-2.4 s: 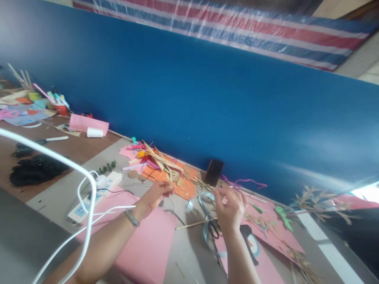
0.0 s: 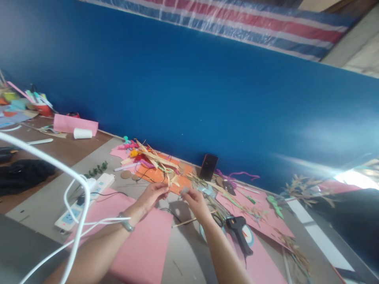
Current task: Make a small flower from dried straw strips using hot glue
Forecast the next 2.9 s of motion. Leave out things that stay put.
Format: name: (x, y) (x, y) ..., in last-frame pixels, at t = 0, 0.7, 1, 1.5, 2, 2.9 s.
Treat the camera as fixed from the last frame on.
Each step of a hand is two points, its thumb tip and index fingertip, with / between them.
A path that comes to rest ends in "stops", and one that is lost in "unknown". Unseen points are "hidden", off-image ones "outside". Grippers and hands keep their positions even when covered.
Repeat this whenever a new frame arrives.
small dried straw flower: (170, 181) (171, 183) (174, 183) (177, 188) (178, 189) (179, 189)
small pale blue tape piece: (184, 191) (181, 189) (178, 191) (177, 192) (174, 192) hidden
left hand: (171, 188)/(171, 188) (170, 189)/(170, 193) (171, 189)/(171, 192) (174, 193)/(171, 199) (174, 194)/(172, 191) (176, 196)/(175, 195)

